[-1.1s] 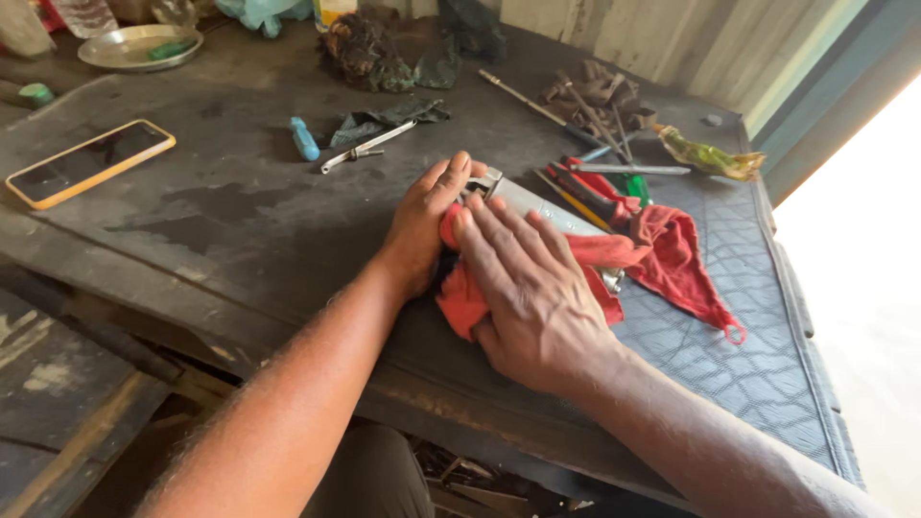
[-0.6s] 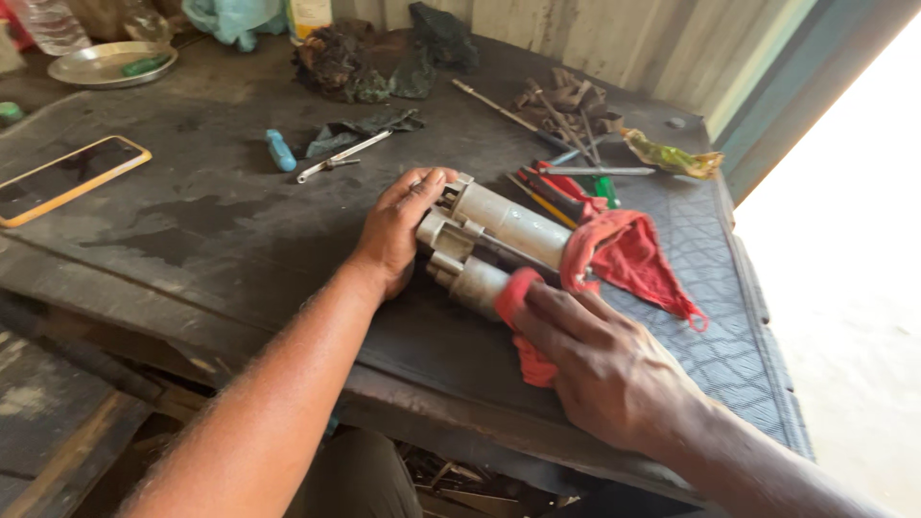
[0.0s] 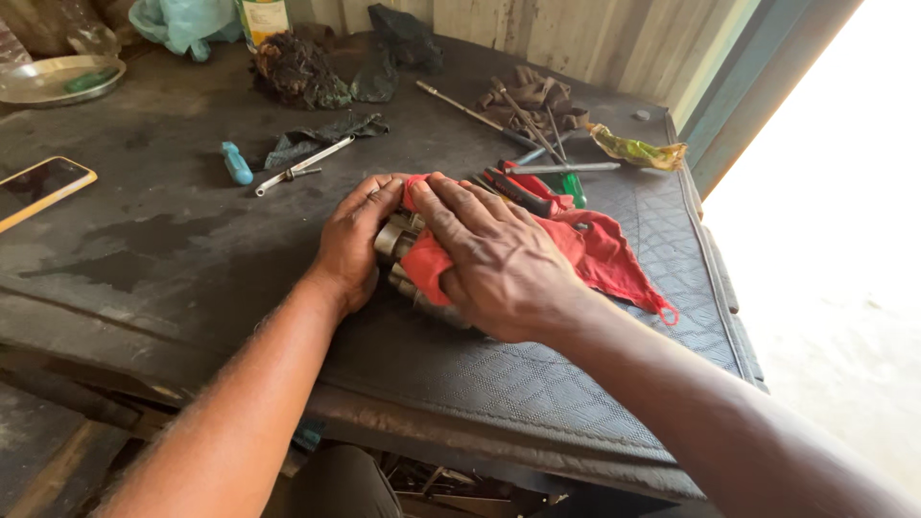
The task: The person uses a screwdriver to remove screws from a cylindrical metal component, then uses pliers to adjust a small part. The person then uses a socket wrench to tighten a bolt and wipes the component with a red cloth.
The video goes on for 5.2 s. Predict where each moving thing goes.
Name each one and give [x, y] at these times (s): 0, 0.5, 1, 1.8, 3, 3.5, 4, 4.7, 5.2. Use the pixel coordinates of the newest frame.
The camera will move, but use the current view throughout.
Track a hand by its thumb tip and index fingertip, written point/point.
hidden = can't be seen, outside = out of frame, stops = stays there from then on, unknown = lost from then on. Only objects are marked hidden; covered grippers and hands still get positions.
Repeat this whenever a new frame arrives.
cylindrical metal starter motor: [410, 245] [450, 240] [448, 234] [412, 244] [438, 235] [450, 223] [425, 254] [458, 259] [431, 261]
red cloth: [576, 253] [515, 227] [522, 240] [506, 224] [548, 268] [530, 272] [521, 250] [550, 270] [537, 288]
left hand: [391, 183]/[413, 182] [372, 176]/[376, 172] [411, 152]/[431, 176] [401, 183]/[403, 186] [417, 186]/[412, 178] [397, 180]/[414, 183] [414, 199]/[411, 189] [445, 202]/[452, 191] [437, 211]/[446, 194]
right hand: [444, 269]/[413, 167] [530, 229]/[525, 219] [526, 250]/[527, 255] [525, 224]/[510, 161] [476, 319]/[458, 298] [387, 328]/[338, 272] [470, 153]/[479, 156] [612, 289]/[569, 259] [485, 191]/[468, 142]

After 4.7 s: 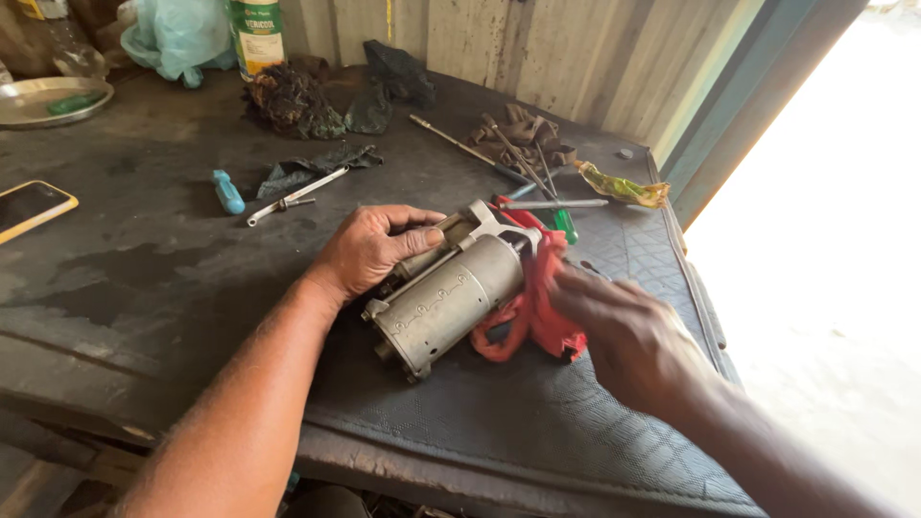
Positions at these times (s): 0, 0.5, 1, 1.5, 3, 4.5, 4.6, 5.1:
cylindrical metal starter motor: [449, 292] [421, 294] [426, 286] [432, 271] [440, 267] [439, 262] [438, 263] [432, 273]
red cloth: [540, 305] [528, 324] [525, 301] [501, 319] [481, 312] [526, 319] [529, 294] [503, 347]
left hand: [437, 236]/[443, 225] [429, 245]/[437, 227] [414, 243]/[408, 221] [454, 314]/[406, 205] [426, 316]/[439, 220] [421, 311]/[437, 219] [427, 312]/[437, 221] [431, 317]/[429, 224]
right hand: [600, 325]/[559, 295] [477, 227]/[461, 179] [542, 293]/[539, 259] [522, 295]/[524, 266] [509, 305]/[493, 251] [561, 239]/[549, 245] [538, 254]/[538, 225] [432, 223]/[444, 217]

